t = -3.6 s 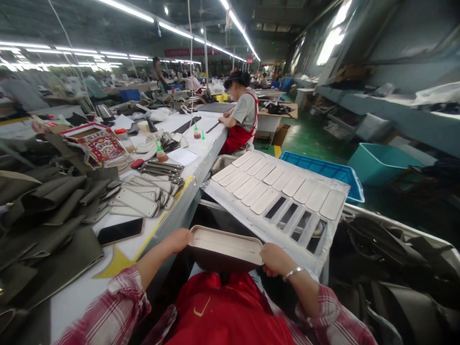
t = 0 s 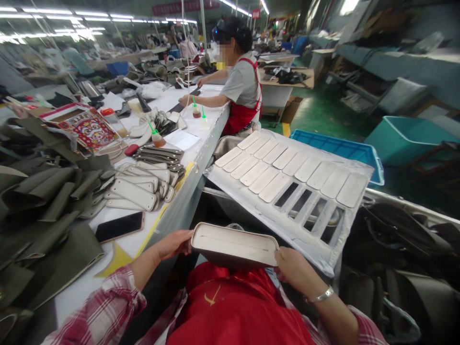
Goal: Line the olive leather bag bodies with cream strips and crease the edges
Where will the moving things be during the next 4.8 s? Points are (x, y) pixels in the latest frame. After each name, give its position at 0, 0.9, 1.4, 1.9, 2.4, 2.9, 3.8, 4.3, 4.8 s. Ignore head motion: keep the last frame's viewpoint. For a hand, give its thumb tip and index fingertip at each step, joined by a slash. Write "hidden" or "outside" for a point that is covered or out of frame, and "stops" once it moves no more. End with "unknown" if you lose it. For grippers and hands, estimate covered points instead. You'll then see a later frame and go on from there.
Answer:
left hand: (194, 231)/(192, 243) (204, 234)/(194, 243) (247, 258)/(248, 249) (258, 264)/(265, 258) (259, 260)/(262, 258) (258, 262)/(264, 257) (258, 264)/(264, 256) (197, 231)/(190, 237) (203, 230)/(201, 234)
right hand: (280, 260)/(276, 263) (276, 251)/(279, 266) (279, 255)/(281, 269) (276, 253)/(275, 266) (277, 246)/(275, 249) (280, 240)/(278, 258) (268, 248)/(276, 261) (270, 249)/(276, 260) (267, 245)/(274, 256)

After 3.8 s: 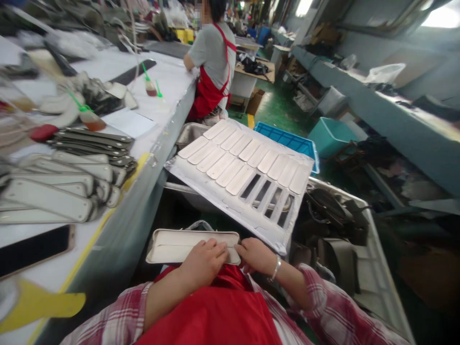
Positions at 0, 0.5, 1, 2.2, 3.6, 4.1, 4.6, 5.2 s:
olive leather bag body with cream strip: (193, 247) (201, 250) (197, 246) (201, 253) (198, 252) (194, 252) (200, 251) (198, 255)
left hand: (224, 265)/(231, 255) (153, 242)/(145, 249) (162, 240)/(160, 242) (219, 244)/(227, 241) (177, 241)/(193, 235) (162, 240)/(173, 238) (164, 245)/(175, 237) (214, 269)/(214, 270)
right hand: (235, 246)/(242, 258) (236, 246)/(242, 257) (233, 243)/(240, 252) (234, 245)/(237, 247) (197, 235)/(190, 236) (169, 235)/(167, 237) (213, 239)/(211, 241) (237, 273)/(234, 273)

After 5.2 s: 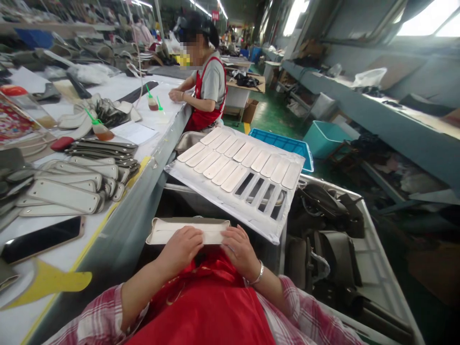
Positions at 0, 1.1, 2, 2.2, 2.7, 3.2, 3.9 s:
olive leather bag body with cream strip: (189, 232) (189, 232) (188, 228) (186, 224) (187, 222) (184, 219) (179, 217)
left hand: (203, 243)/(203, 244) (212, 241)/(214, 245) (210, 236)/(210, 238) (208, 234)/(209, 237) (200, 235)/(196, 238) (199, 230)/(197, 233) (178, 227)/(175, 234)
right hand: (223, 246)/(221, 247) (225, 244)/(221, 247) (219, 238)/(213, 253) (218, 236)/(211, 247) (213, 237)/(209, 245) (202, 233)/(198, 242) (193, 231)/(188, 242)

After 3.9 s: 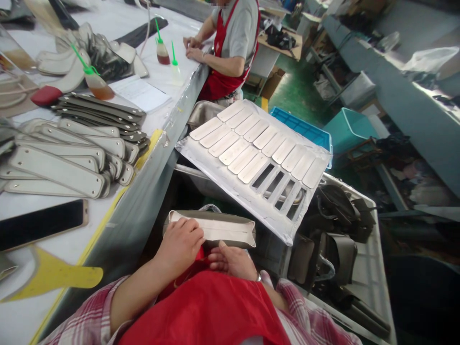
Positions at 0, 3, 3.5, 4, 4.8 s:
olive leather bag body with cream strip: (210, 230) (220, 252) (223, 248) (223, 239) (229, 238)
yellow plastic scraper: (56, 274) hidden (291, 250) (261, 237) (264, 237)
right hand: (219, 239)/(212, 251) (182, 282)/(183, 315) (298, 247)/(287, 245) (271, 229)/(266, 233) (267, 217)/(269, 230)

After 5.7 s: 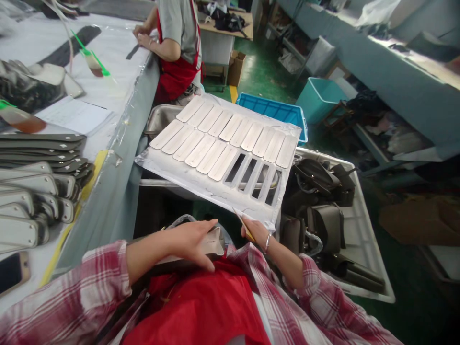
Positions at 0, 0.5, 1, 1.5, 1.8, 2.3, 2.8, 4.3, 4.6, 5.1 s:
olive leather bag body with cream strip: (181, 250) (175, 246) (173, 246) (172, 248) (172, 247) (172, 249) (171, 251) stops
yellow plastic scraper: (247, 229) (235, 237) (225, 227) (224, 225) (225, 225) (225, 226) (226, 226) (226, 232) stops
left hand: (210, 266)/(218, 219) (215, 256)/(217, 224) (216, 259)/(216, 228) (213, 256)/(210, 224) (215, 258)/(213, 223) (214, 256)/(206, 212) (214, 258)/(207, 217) (214, 259)/(207, 222) stops
right hand: (244, 214)/(241, 236) (233, 219)/(237, 236) (221, 210)/(228, 221) (215, 210)/(223, 218) (213, 210)/(223, 218) (211, 210)/(222, 219) (212, 212)/(221, 220) (211, 216)/(221, 224) stops

